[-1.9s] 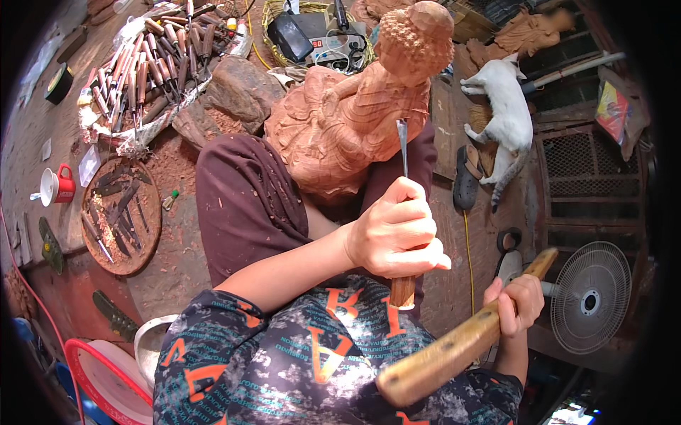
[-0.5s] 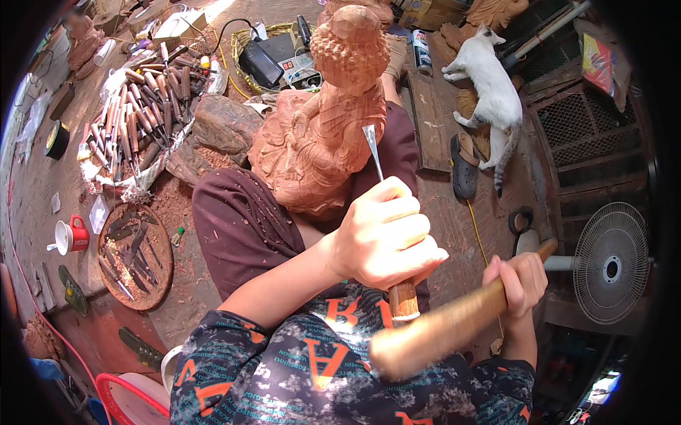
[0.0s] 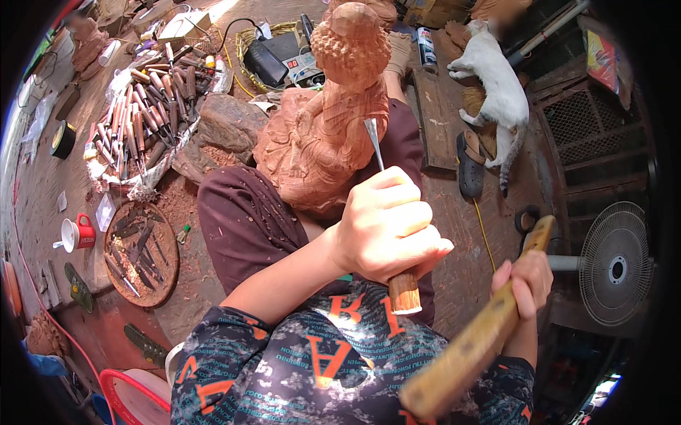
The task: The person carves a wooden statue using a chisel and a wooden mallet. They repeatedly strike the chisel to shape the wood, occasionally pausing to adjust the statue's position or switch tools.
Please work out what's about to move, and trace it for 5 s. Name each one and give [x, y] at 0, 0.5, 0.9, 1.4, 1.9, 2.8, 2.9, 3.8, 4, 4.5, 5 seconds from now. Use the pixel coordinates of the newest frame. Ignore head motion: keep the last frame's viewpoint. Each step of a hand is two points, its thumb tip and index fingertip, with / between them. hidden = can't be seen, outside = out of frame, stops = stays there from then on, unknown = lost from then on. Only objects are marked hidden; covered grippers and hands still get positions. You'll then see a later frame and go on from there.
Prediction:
wood-handled steel chisel: [390, 210] [387, 210] [382, 220] [383, 214] [382, 209] [399, 215] [400, 214] [399, 208] [374, 212] [412, 205] [394, 218]
long flat wooden mallet: [484, 327] [491, 338] [471, 326] [471, 325] [469, 316] [480, 327] [477, 319] [479, 325] [480, 310] [494, 329] [489, 321]
left hand: [443, 246]/[415, 243] [443, 247]/[412, 244] [436, 261]/[424, 258] [429, 256]/[432, 251] [438, 248]/[432, 236] [453, 253]/[433, 246] [454, 252]/[436, 245] [452, 253]/[433, 238] [449, 267]/[429, 247] [466, 244]/[445, 230] [449, 257]/[430, 241]
right hand: [506, 258]/[516, 276] [499, 267]/[516, 286] [492, 259]/[503, 269] [492, 263]/[502, 270] [505, 258]/[513, 266] [496, 255]/[512, 265] [492, 263]/[506, 268] [503, 256]/[515, 263] [489, 257]/[504, 252] [491, 258]/[510, 262] [479, 260]/[499, 260]

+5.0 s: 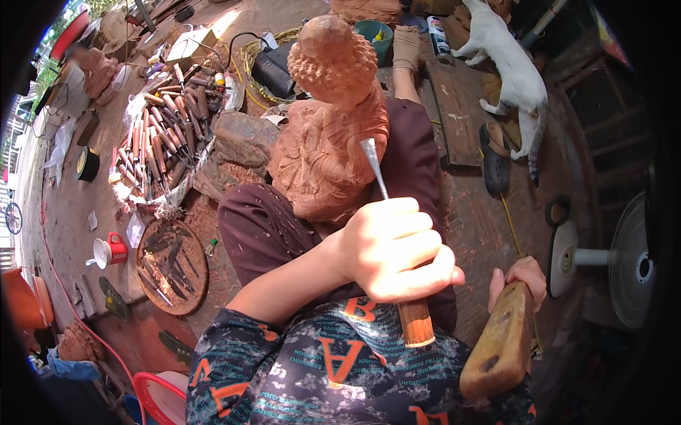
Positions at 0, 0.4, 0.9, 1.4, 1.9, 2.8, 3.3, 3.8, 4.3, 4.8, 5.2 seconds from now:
wood-handled steel chisel: [397, 236] [409, 226] [412, 222] [395, 248] [407, 228] [192, 153] [239, 156] [226, 135] [257, 104] [393, 264] [401, 241]
long flat wooden mallet: [504, 335] [510, 342] [500, 339] [509, 254] [542, 299] [505, 233] [440, 232] [445, 227] outside [473, 186] [493, 320]
left hand: [456, 274]/[434, 260] [472, 254]/[444, 242] [472, 258]/[448, 245] [469, 291]/[455, 262] [464, 282]/[442, 257] [192, 212]/[191, 125] [138, 226]/[206, 138] [134, 180]/[230, 91] [271, 61]/[305, 70] [439, 270]/[435, 206] [443, 273]/[453, 267]
right hand: [498, 269]/[518, 270] [507, 271]/[530, 281] [504, 267]/[520, 274] [456, 273]/[478, 254] [482, 271]/[515, 253] [448, 276]/[466, 255] [421, 281]/[435, 246] [426, 278]/[442, 241] [576, 69]/[565, 2] [576, 190]/[576, 115] [513, 272]/[525, 255]

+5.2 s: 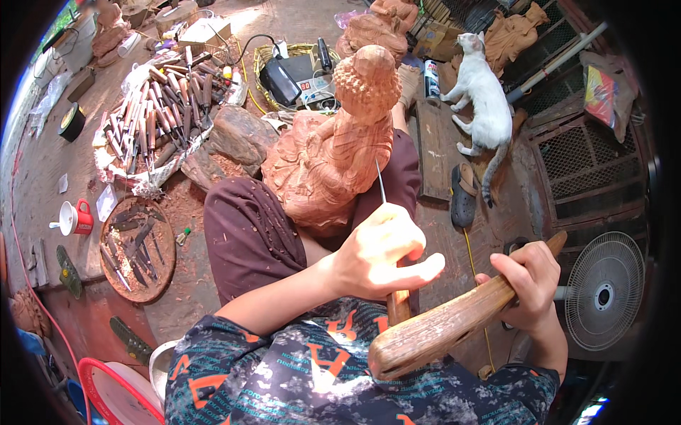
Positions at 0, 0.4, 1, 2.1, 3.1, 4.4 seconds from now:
wood-handled steel chisel: [390, 242] [383, 237] [384, 235] [390, 229] [380, 221] [397, 229]
long flat wooden mallet: [468, 314] [470, 331] [473, 340] [491, 338] [453, 312] [459, 328]
left hand: [424, 274]/[436, 266] [427, 286]/[413, 265] [430, 281]/[418, 263] [444, 254]/[426, 245] [433, 246]/[417, 240] [431, 259]/[420, 254]
right hand: [483, 276]/[496, 258] [482, 279]/[482, 279] [479, 280]/[487, 292] [502, 261]/[515, 272] [488, 267]/[493, 268] [473, 275]/[485, 280]

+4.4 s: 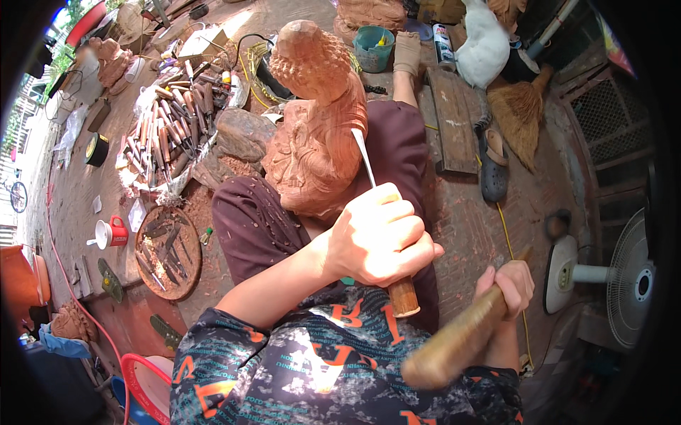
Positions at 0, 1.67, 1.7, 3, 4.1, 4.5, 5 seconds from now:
wood-handled steel chisel: [383, 218] [382, 220] [382, 220] [331, 226] [320, 220] [321, 231] [332, 223]
long flat wooden mallet: [470, 329] [484, 332] [484, 337] [434, 354] [436, 405] [424, 391] [410, 400]
left hand: [429, 250]/[411, 246] [446, 255]/[418, 245] [446, 255]/[417, 245] [386, 261]/[364, 248] [381, 250]/[364, 230] [378, 278]/[363, 251] [386, 257]/[375, 237]
right hand: [492, 264]/[501, 274] [489, 266]/[505, 271] [489, 267]/[506, 273] [518, 299]/[474, 316] [530, 300]/[481, 347] [515, 292]/[455, 338] [503, 296]/[440, 342]

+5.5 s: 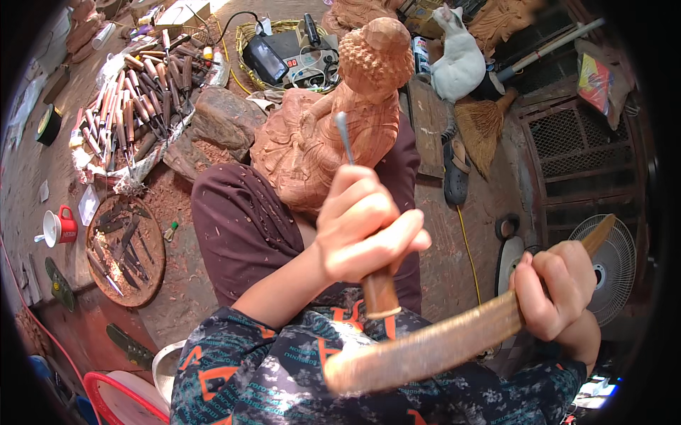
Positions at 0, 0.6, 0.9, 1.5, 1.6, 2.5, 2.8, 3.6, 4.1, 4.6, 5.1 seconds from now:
wood-handled steel chisel: [363, 212] [387, 220] [385, 222] [386, 218] [385, 215] [368, 213] [360, 213] [348, 217] [363, 214] [351, 220] [356, 217]
long flat wooden mallet: [479, 327] [483, 357] [488, 348] [497, 336] [496, 296] [476, 325] [464, 347] [463, 334] [461, 325] [461, 333] [472, 341]
left hand: [434, 236]/[421, 220] [441, 263]/[431, 245] [436, 266]/[429, 245] [441, 250]/[425, 237] [439, 249]/[422, 234] [429, 235]/[414, 224] [415, 227]/[403, 220] [412, 245]/[398, 221] [423, 230]/[405, 222] [410, 250]/[396, 230] [417, 241]/[398, 225]
right hand: [534, 255]/[518, 269] [517, 276]/[492, 313] [533, 264]/[511, 296] [538, 258]/[521, 292] [546, 241]/[525, 258] [534, 264]/[513, 279] [528, 285]/[511, 298] [509, 272]/[503, 279] [519, 266]/[508, 278] [513, 267]/[500, 277] [509, 279]/[507, 272]

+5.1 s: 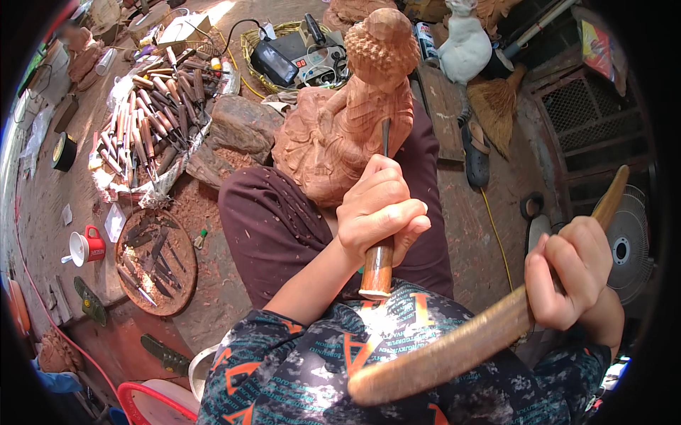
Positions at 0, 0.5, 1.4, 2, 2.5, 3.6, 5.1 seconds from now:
wood-handled steel chisel: [381, 206] [361, 207] [398, 216] [363, 194] [437, 194] [424, 199] [425, 203]
long flat wooden mallet: [502, 321] [495, 305] [489, 285] [478, 220] [490, 224] [480, 284] [481, 287]
left hand: [441, 224]/[423, 211] [427, 236]/[407, 215] [451, 212]/[439, 191] [386, 176]/[375, 125] [471, 239]/[480, 232] [476, 240]/[457, 235] [482, 238]/[461, 229]
right hand: [535, 256]/[532, 248] [542, 238]/[528, 249] [501, 242]/[510, 239] [443, 241]/[457, 227] [447, 235]/[463, 224] [497, 240]/[508, 242] [506, 239]/[516, 238]

